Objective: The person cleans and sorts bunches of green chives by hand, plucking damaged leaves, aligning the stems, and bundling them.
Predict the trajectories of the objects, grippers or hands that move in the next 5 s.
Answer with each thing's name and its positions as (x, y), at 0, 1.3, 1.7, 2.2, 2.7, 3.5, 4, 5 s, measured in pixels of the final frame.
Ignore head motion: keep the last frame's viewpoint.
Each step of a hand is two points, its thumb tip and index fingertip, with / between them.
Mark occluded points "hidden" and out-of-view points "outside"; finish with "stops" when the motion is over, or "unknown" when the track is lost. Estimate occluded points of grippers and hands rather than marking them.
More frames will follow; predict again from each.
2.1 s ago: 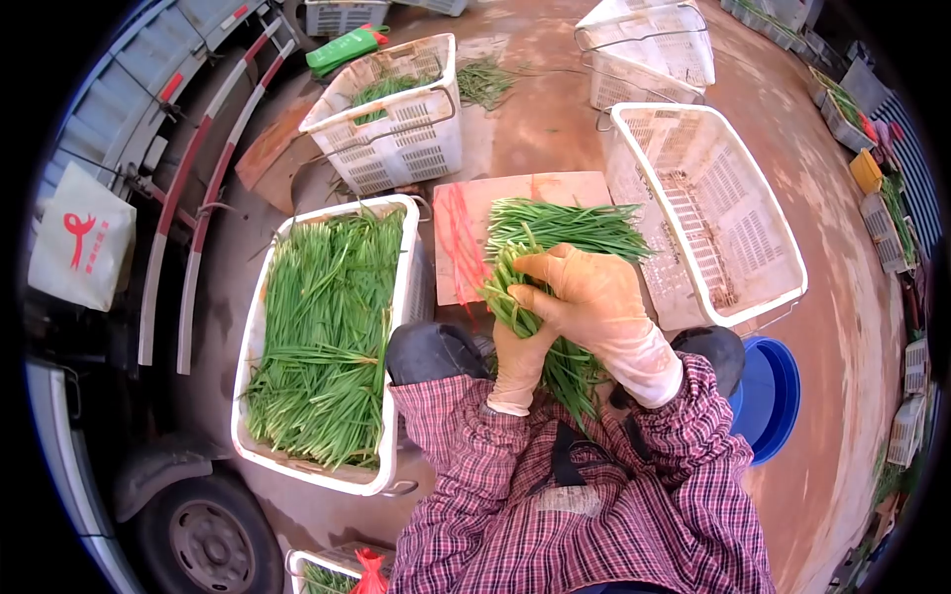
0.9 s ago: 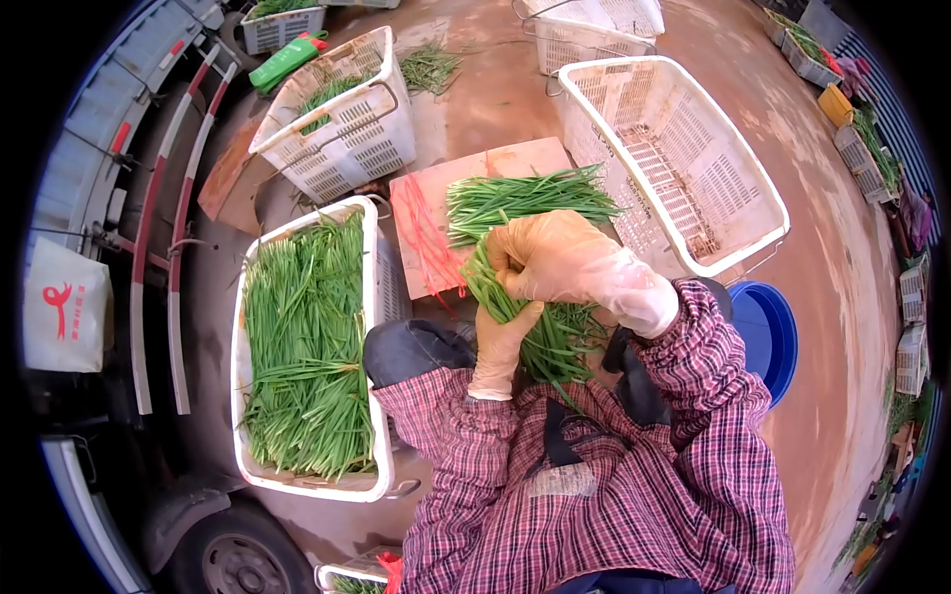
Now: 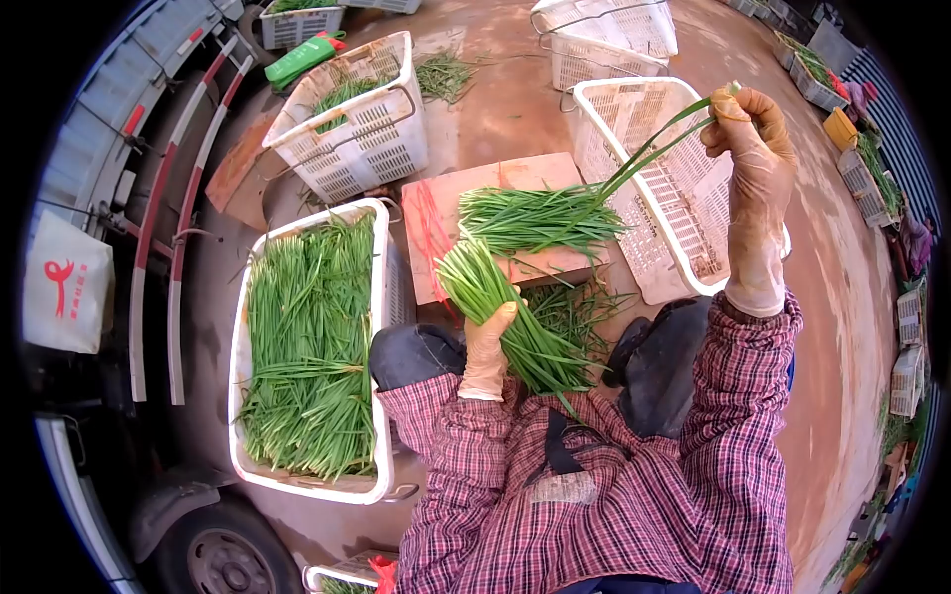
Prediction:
bunch of green chives: (508, 313) (510, 303) (517, 293) (532, 304) (516, 315) (530, 313) (540, 332) (466, 294)
single chive stalk: hidden hidden hidden (513, 250) (676, 126) hidden hidden hidden
left hand: (511, 305)/(501, 281) (514, 293)/(508, 269) (537, 284)/(518, 266) (549, 305)/(542, 280) (517, 308)/(515, 282) (528, 313)/(535, 279) (532, 318)/(538, 283) (371, 272)/(389, 256)
right hand: (715, 97)/(718, 96) (511, 263)/(509, 217) (490, 295)/(495, 270) (510, 209)/(505, 208) (719, 39)/(707, 34) (524, 245)/(522, 255) (470, 290)/(461, 257) (652, 216)/(629, 198)

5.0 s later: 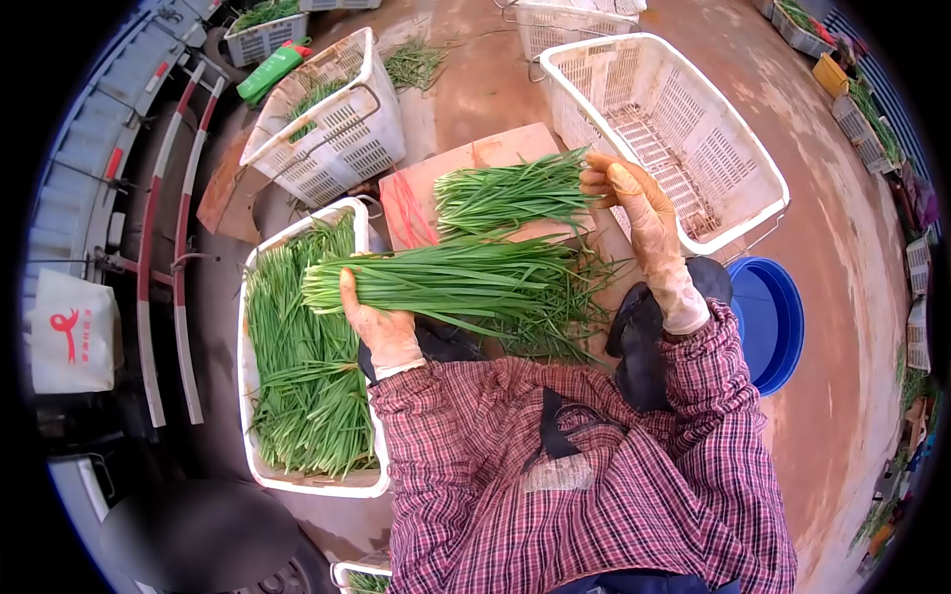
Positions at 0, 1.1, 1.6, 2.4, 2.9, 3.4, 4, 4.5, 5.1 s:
bunch of green chives: (438, 282) (438, 283) (426, 278) (440, 277) (453, 295) (478, 268) (475, 194) (473, 186) (474, 195)
left hand: (341, 274)/(358, 255) (347, 281)/(364, 267) (331, 284)/(347, 268) (341, 281)/(358, 266) (393, 277)/(399, 267) (467, 254)/(472, 246) (459, 226)/(471, 234) (468, 207)/(482, 224) (471, 220)/(487, 238)
right hand: (611, 177)/(587, 161) (497, 317)/(506, 310) (564, 322)/(568, 303) (532, 293)/(539, 286) (554, 254)/(566, 220) (504, 304)/(493, 242) (510, 219)/(485, 176) (472, 171)/(483, 149) (468, 185)/(471, 181)

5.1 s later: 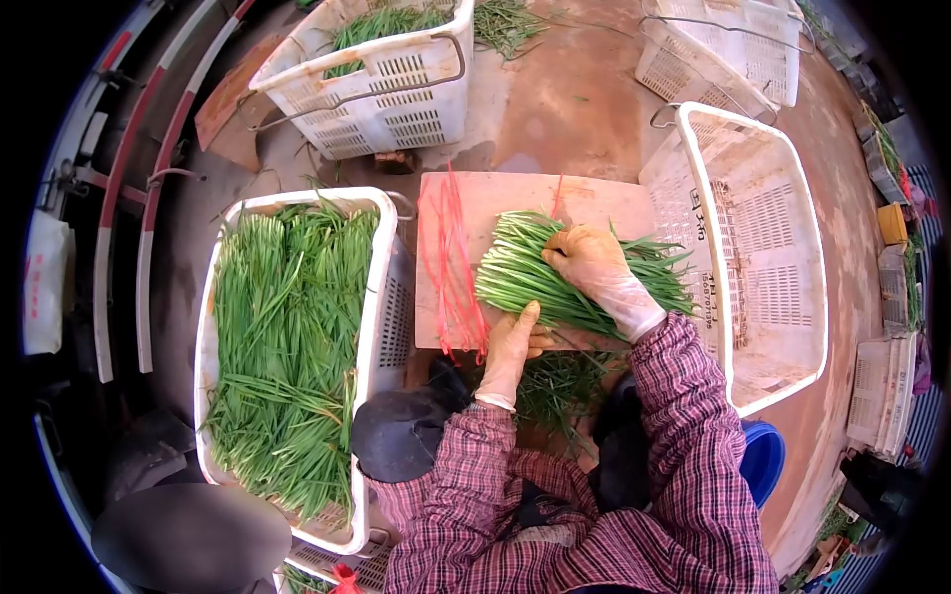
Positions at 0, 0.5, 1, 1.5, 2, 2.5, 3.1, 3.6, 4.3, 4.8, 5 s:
bunch of green chives: (556, 285) (551, 283) (552, 282) (566, 286) (563, 280) (576, 290) stops
bunch of green chives: hidden hidden hidden hidden hidden (298, 312) (288, 302) (290, 296) (583, 403) (576, 415) (568, 427)
left hand: (532, 300)/(537, 313) (533, 295)/(538, 310) (512, 418)/(515, 380) (287, 278)/(249, 277) (276, 271)/(253, 272) (268, 300)/(250, 298) (278, 287)/(278, 270) (294, 291)/(292, 281) (620, 429)/(605, 349) (579, 388)/(578, 378) (576, 408)/(572, 398)
right hand: (548, 254)/(551, 246) (538, 251)/(543, 246) (545, 283)/(542, 265) (550, 308)/(552, 291) (519, 307)/(520, 295) (274, 298)/(310, 242) (263, 287)/(284, 249) (314, 256)/(312, 231) (558, 398)/(566, 351) (562, 362)/(569, 334) (548, 397)/(555, 375)

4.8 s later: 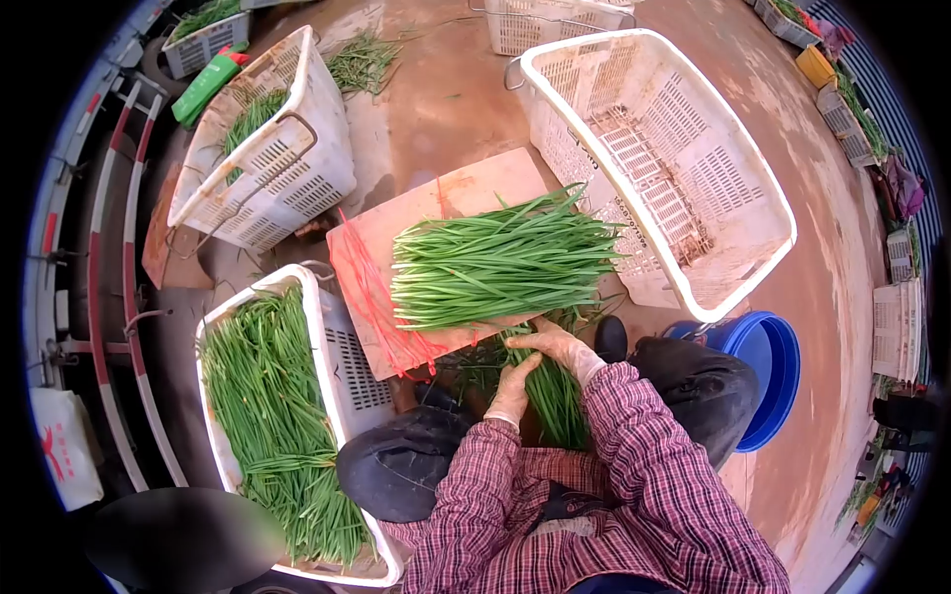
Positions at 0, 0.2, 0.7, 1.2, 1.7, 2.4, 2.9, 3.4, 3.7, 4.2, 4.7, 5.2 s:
bunch of green chives: (550, 386) (551, 400) (518, 404) (449, 402) (426, 398) (381, 409) (442, 381) (465, 382) (464, 339) (487, 380) (490, 402) (495, 403)
left hand: (538, 360)/(539, 351) (548, 380)/(547, 372) (555, 408)/(552, 383) (463, 403)/(463, 366) (434, 408)/(459, 369) (478, 411)/(458, 391) (515, 410)/(475, 382) (517, 412)/(497, 396) (505, 411)/(485, 392) (493, 466)/(478, 428) (496, 477)/(480, 448) (491, 484)/(467, 448)
right hand: (509, 343)/(514, 314) (514, 380)/(518, 357) (474, 395)/(466, 350) (520, 476)/(505, 394) (483, 414)/(478, 377) (493, 466)/(491, 416) (459, 425)/(473, 386) (474, 322)/(482, 295) (526, 300)/(566, 212) (541, 331)/(539, 311) (547, 323)/(533, 306) (537, 333)/(528, 318)

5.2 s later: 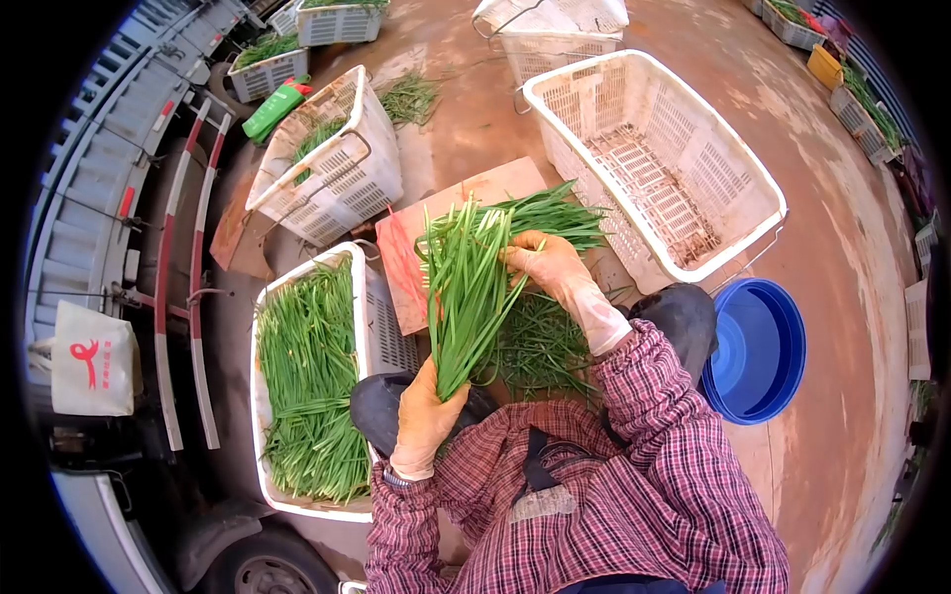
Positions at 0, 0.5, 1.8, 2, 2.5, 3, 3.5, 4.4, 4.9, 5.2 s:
bunch of green chives: (467, 300) (465, 314) (453, 358) (456, 357) (460, 359) (460, 368) (465, 362) (450, 367) (447, 360) (455, 357)
left hand: (464, 382)/(448, 346) (454, 397)/(441, 359) (432, 423)/(417, 383) (427, 426)/(416, 388) (430, 424)/(425, 385) (417, 431)/(417, 387) (418, 425)/(424, 380) (415, 425)/(416, 379) (406, 426)/(407, 381) (411, 423)/(416, 378)
right hand: (500, 252)/(502, 252) (498, 260)/(499, 271) (549, 281)/(559, 279) (546, 302)/(554, 285) (494, 331)/(490, 323) (524, 267)/(533, 267) (498, 296)/(504, 295) (483, 333)/(483, 327) (531, 287)/(534, 277) (498, 320)/(502, 309)

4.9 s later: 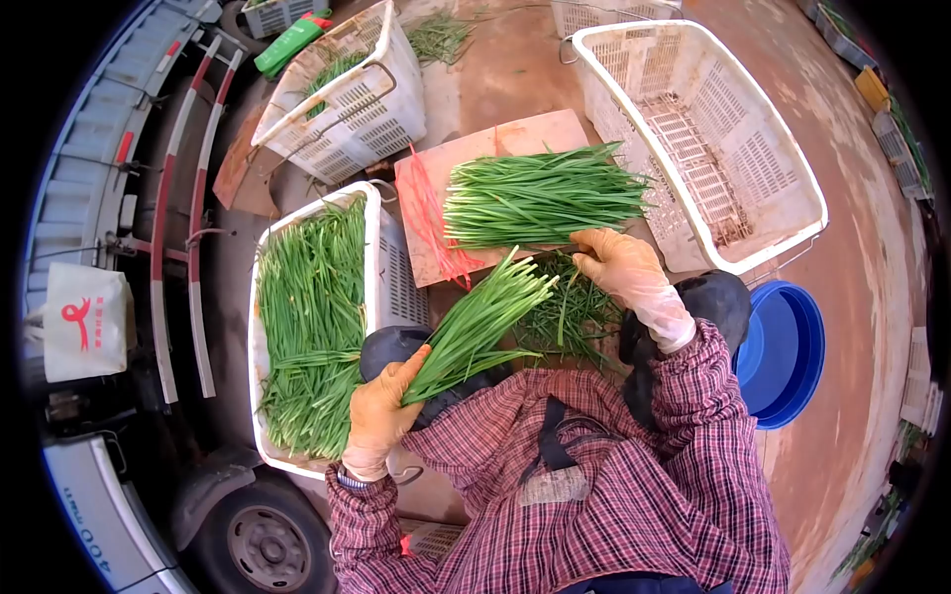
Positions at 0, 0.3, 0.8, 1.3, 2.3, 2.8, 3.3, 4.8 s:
bunch of green chives: (473, 327) (483, 325) (483, 324) (482, 323) (490, 333) (489, 316) (492, 317) (501, 329)
left hand: (420, 397)/(425, 348) (426, 394)/(437, 345) (429, 395)/(439, 345) (425, 393)/(436, 346) (460, 402)/(452, 361) (457, 388)/(469, 365) (469, 388)/(482, 378) (499, 397)/(493, 368)
right hand: (576, 255)/(578, 244) (536, 288)/(539, 275) (533, 283)/(533, 278) (589, 268)/(600, 268) (564, 239)/(563, 252) (552, 254)/(552, 240) (519, 264)/(532, 273) (549, 290)/(543, 275)

